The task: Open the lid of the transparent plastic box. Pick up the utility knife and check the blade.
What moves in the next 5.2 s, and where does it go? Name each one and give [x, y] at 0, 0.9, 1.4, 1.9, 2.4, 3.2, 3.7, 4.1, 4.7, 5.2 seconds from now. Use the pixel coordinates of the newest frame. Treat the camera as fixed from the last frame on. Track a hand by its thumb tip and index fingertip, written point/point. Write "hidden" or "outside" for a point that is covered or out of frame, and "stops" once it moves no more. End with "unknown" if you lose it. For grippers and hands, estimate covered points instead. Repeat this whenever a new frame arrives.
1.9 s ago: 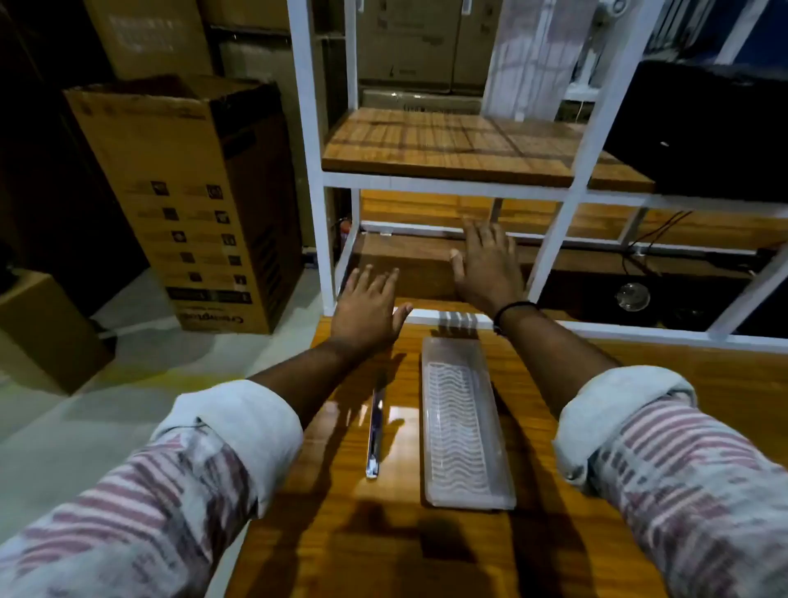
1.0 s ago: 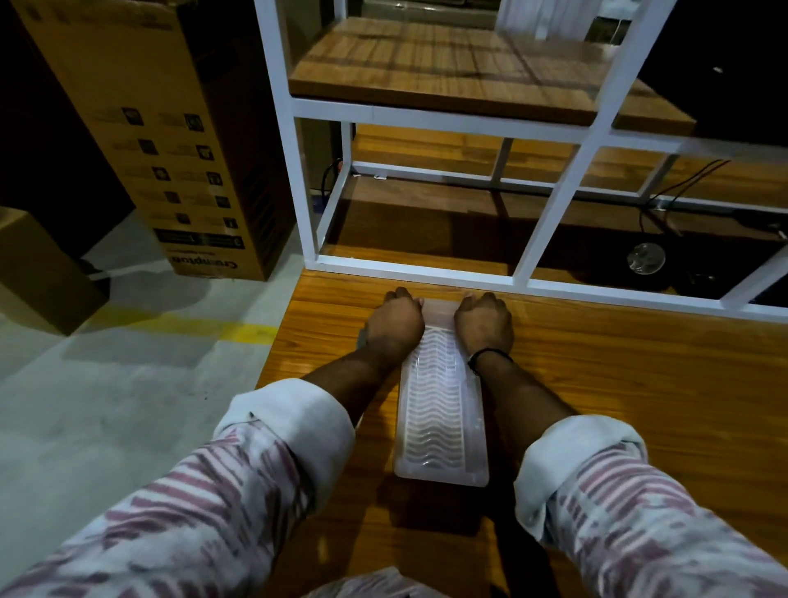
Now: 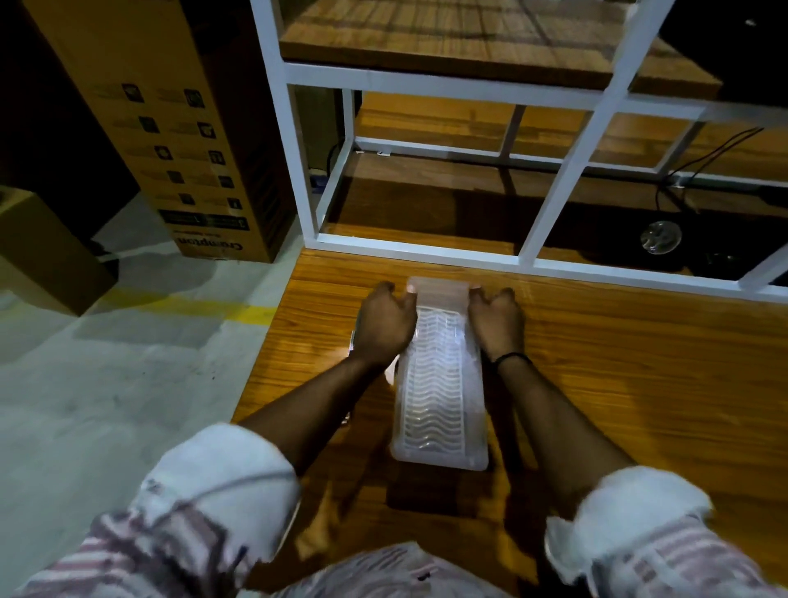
transparent plastic box with white wavy insert: [440, 379] [431, 375] [420, 372] stops
transparent plastic lid: [440, 372] [436, 370] [429, 366] [435, 358] [523, 377] [511, 382] [520, 384] stops
silver utility knife: [351, 367] [351, 367] [351, 367] [351, 367] [351, 367] [351, 367] [343, 367] [348, 367] [331, 350] [353, 330]
left hand: [412, 288]/[393, 290] [401, 353]/[410, 343] [384, 348]/[402, 356] [388, 352]/[405, 355] [379, 349]/[392, 352] [329, 360]/[341, 355] [302, 367]/[315, 363] [301, 370]/[315, 367] [336, 386]/[341, 372] [352, 375]/[355, 345]
right hand: [474, 285]/[483, 304] [455, 341]/[484, 340] [372, 421]/[436, 361] [391, 398]/[430, 358] [544, 398]/[553, 375] [501, 370]/[516, 344] [337, 351]/[342, 349] [349, 358]/[348, 358] [322, 345]/[339, 348] [353, 311]/[351, 329]

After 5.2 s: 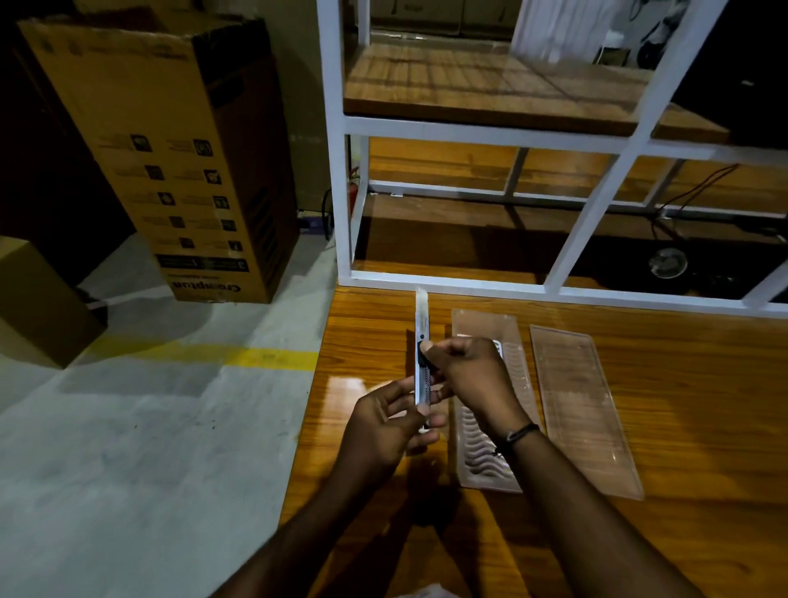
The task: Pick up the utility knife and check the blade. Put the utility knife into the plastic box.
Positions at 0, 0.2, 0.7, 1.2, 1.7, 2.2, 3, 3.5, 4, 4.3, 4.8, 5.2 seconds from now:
silver utility knife: [422, 361] [431, 359] [436, 357] [437, 361] [437, 363] [439, 365] [436, 365] [443, 366] [446, 365] [449, 366] [483, 377] [481, 392]
left hand: [429, 406]/[424, 376] [446, 432]/[423, 366] [447, 434]/[427, 358] [451, 431]/[429, 356] [453, 429]/[427, 356] [453, 429]/[428, 357] [450, 427]/[424, 353] [456, 429]/[429, 356] [461, 428]/[433, 352] [462, 428]/[436, 354] [451, 404]/[441, 382] [461, 399]/[452, 404]
right hand: [424, 343]/[421, 361] [434, 345]/[428, 359] [441, 347]/[433, 350] [442, 359]/[440, 351] [443, 363]/[437, 346] [441, 374]/[438, 347] [439, 389]/[438, 346] [446, 387]/[444, 346] [446, 386]/[449, 344] [450, 387]/[453, 344] [483, 395]/[479, 355] [476, 404]/[479, 387]

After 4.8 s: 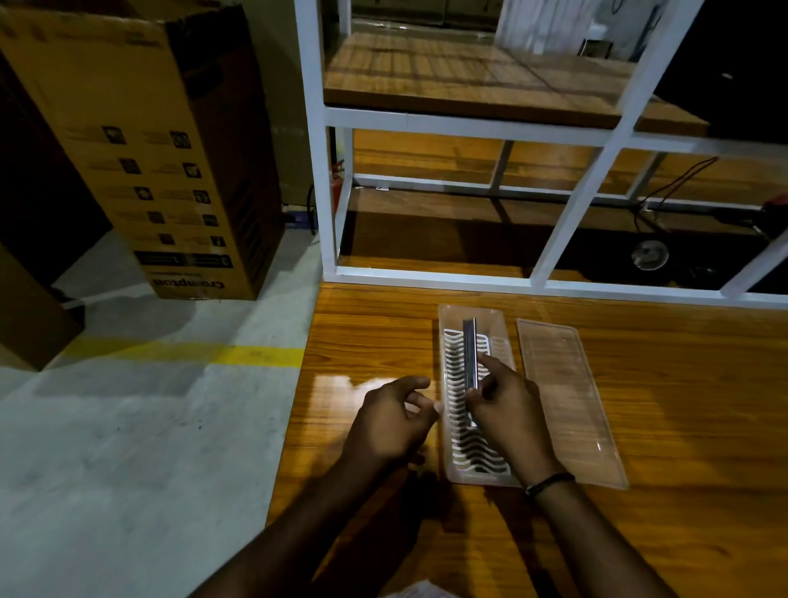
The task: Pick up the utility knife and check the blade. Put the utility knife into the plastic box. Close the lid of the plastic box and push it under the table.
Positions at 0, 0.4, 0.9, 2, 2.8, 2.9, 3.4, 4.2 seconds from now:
transparent plastic box with white wavy insert: [480, 392] [479, 393] [480, 392] [445, 389] [442, 390] [442, 390] [441, 391] [437, 386]
transparent plastic lid: [568, 398] [568, 398] [568, 398] [559, 395] [498, 366] [485, 370] [456, 370] [437, 380]
silver utility knife: [470, 372] [468, 388] [469, 392] [430, 384] stops
left hand: [439, 400]/[429, 379] [448, 395]/[440, 400] [448, 396]/[440, 402] [406, 396]/[402, 407] [403, 390]/[395, 384] [409, 386]/[393, 365] [420, 394]/[410, 357] [404, 401]/[398, 363]
right hand: [471, 390]/[466, 350] [464, 399]/[467, 382] [465, 410]/[474, 395] [544, 422]/[597, 406] [488, 372]/[482, 324] [472, 376]/[468, 326] [424, 389]/[451, 337] [403, 401]/[440, 358]

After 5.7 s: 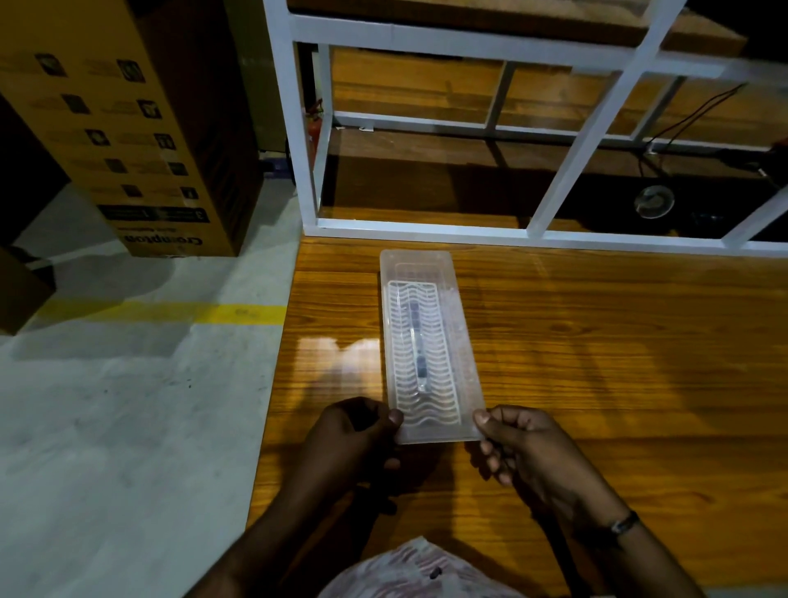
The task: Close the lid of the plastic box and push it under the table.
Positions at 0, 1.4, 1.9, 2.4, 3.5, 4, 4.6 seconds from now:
left hand: [399, 413]/[396, 428] [391, 275]/[383, 286] [400, 294]/[384, 243] [407, 283]/[390, 241] [403, 281]/[388, 244] [413, 288]/[424, 245] [434, 270]/[422, 244]
right hand: [473, 417]/[483, 436] [453, 286]/[448, 305] [440, 291]/[443, 246] [433, 286]/[440, 246] [393, 380]/[440, 316] [376, 386]/[420, 327] [376, 382]/[414, 326]

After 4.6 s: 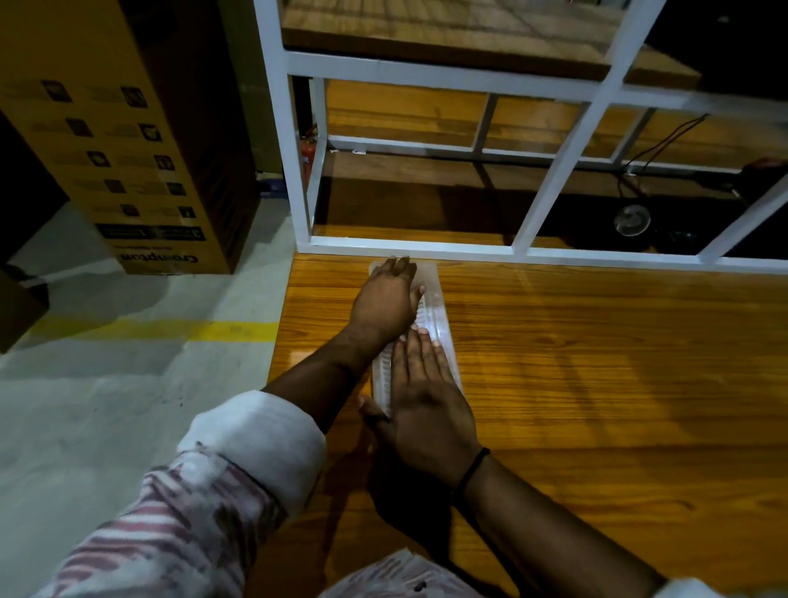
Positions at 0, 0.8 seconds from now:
left hand: [421, 286]/[410, 262] [395, 323]/[380, 292]
right hand: [363, 393]/[401, 339] [413, 353]/[419, 317]

